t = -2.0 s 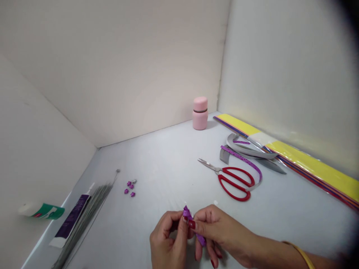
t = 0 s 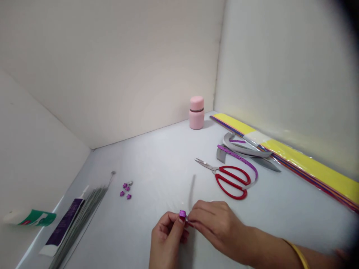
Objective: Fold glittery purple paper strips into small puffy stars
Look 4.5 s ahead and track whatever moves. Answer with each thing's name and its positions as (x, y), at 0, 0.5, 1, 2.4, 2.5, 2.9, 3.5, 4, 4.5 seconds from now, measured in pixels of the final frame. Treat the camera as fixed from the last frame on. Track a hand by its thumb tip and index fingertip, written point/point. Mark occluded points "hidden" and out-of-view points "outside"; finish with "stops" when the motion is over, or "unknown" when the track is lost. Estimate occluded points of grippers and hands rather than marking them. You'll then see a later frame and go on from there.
glittery purple paper strip: (184, 214) (182, 213) (186, 226) (180, 222) (181, 221) (186, 215) (200, 214) (192, 205) (195, 198)
left hand: (186, 213)/(186, 227) (185, 213)/(185, 228) (186, 212)/(184, 229) (173, 208)/(174, 214) (174, 209)/(175, 214) (189, 217)/(190, 223) (205, 226)/(202, 240) (199, 223)/(200, 235) (197, 222)/(203, 236)
right hand: (193, 221)/(190, 227) (197, 226)/(186, 221) (196, 221)/(188, 225) (190, 226)/(191, 230) (187, 222)/(191, 230) (185, 222)/(195, 226) (197, 184)/(202, 192) (187, 207)/(194, 217) (190, 204)/(194, 213)

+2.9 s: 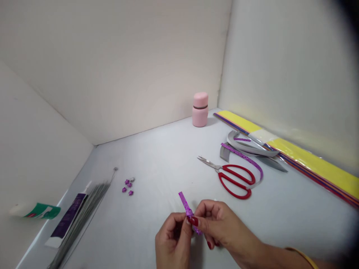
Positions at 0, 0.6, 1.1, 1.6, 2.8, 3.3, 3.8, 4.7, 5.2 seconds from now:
glittery purple paper strip: (189, 213) (203, 213) (195, 204) (197, 197) (192, 201) (193, 201) (196, 199) stops
left hand: (192, 216)/(193, 221) (208, 225)/(205, 238) (202, 222)/(202, 233) (200, 221)/(206, 235) (203, 220)/(206, 227) (202, 219)/(208, 227) (198, 218)/(197, 231) (197, 218)/(196, 228) (195, 216)/(200, 221)
right hand: (187, 220)/(198, 225) (201, 183)/(205, 190) (190, 205)/(196, 215) (192, 202)/(197, 211) (191, 212)/(199, 221) (192, 210)/(200, 218) (189, 213)/(197, 221) (191, 209)/(188, 225) (192, 205)/(191, 219)

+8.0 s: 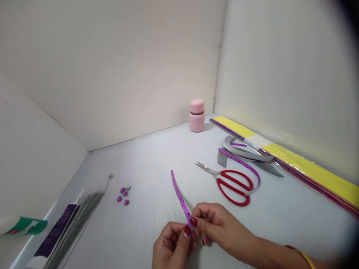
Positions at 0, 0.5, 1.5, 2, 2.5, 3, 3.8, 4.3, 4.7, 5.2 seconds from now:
glittery purple paper strip: (184, 206) (181, 211) (175, 208) (177, 233) (180, 229) (187, 227) (188, 231) (188, 236) (174, 218) (174, 223)
left hand: (191, 226)/(191, 233) (188, 223)/(189, 227) (178, 225)/(181, 236) (183, 227)/(187, 232) unknown
right hand: (189, 222)/(195, 228) (190, 229)/(194, 237) (189, 228)/(193, 235) (188, 227)/(192, 233) (187, 230)/(193, 238) (187, 233)/(193, 239) (187, 238)/(195, 246) (188, 232)/(195, 241) (190, 217)/(195, 227) (187, 228)/(193, 237)

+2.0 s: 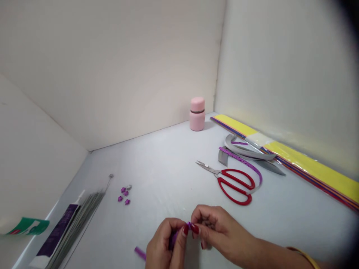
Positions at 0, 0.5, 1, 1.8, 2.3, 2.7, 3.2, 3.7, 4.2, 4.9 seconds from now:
glittery purple paper strip: (178, 232) (181, 229) (188, 226) (189, 230) (189, 235) (175, 218) (175, 222) (179, 213) (180, 214) (176, 217)
right hand: (190, 226)/(193, 232) (188, 230)/(194, 238) (188, 233)/(194, 238) (189, 238)/(196, 245) (189, 232)/(197, 241) (191, 217)/(196, 226) (188, 228)/(195, 237) (191, 218)/(197, 232) (191, 224)/(195, 237) (188, 228)/(194, 238)

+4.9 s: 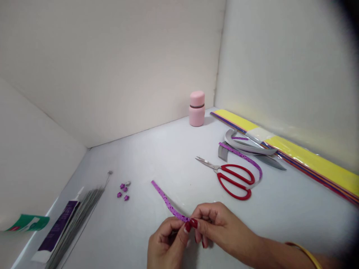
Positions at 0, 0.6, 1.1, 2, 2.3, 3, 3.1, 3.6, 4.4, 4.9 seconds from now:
glittery purple paper strip: (175, 212) (183, 213) (193, 223) (189, 220) (187, 221) (188, 220) (187, 220) (191, 223) (189, 222) (192, 223)
left hand: (191, 223)/(192, 231) (196, 230)/(193, 241) unknown
right hand: (186, 224)/(193, 233) (201, 226)/(180, 228) (198, 226)/(191, 233) (188, 216)/(192, 227) (185, 226)/(191, 228) (186, 225)/(191, 230) (186, 228)/(191, 231) (189, 228)/(197, 235) (185, 223)/(194, 233) (188, 217)/(188, 225)

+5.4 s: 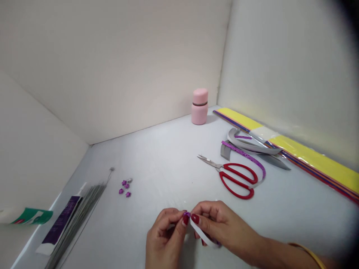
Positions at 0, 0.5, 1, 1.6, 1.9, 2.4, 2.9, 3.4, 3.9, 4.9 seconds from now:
glittery purple paper strip: (192, 223) (192, 225) (191, 219) (190, 220) (193, 218) (191, 216) (191, 217) (190, 218) (191, 221) (188, 216)
left hand: (190, 219)/(192, 220) (191, 217)/(192, 219) (186, 225)/(191, 218) (189, 215)/(187, 215) (186, 227)/(193, 219) (185, 226)/(195, 219) (192, 221)/(193, 215) (189, 215)/(191, 219) (189, 222)/(188, 217) (189, 219)/(190, 221)
right hand: (188, 218)/(192, 229) (189, 223)/(195, 232) (187, 223)/(194, 233) (188, 226)/(192, 237) (189, 222)/(193, 233) (191, 220)/(192, 232) (190, 216)/(195, 233) (189, 223)/(196, 238) (193, 223)/(202, 239) (189, 221)/(193, 237)

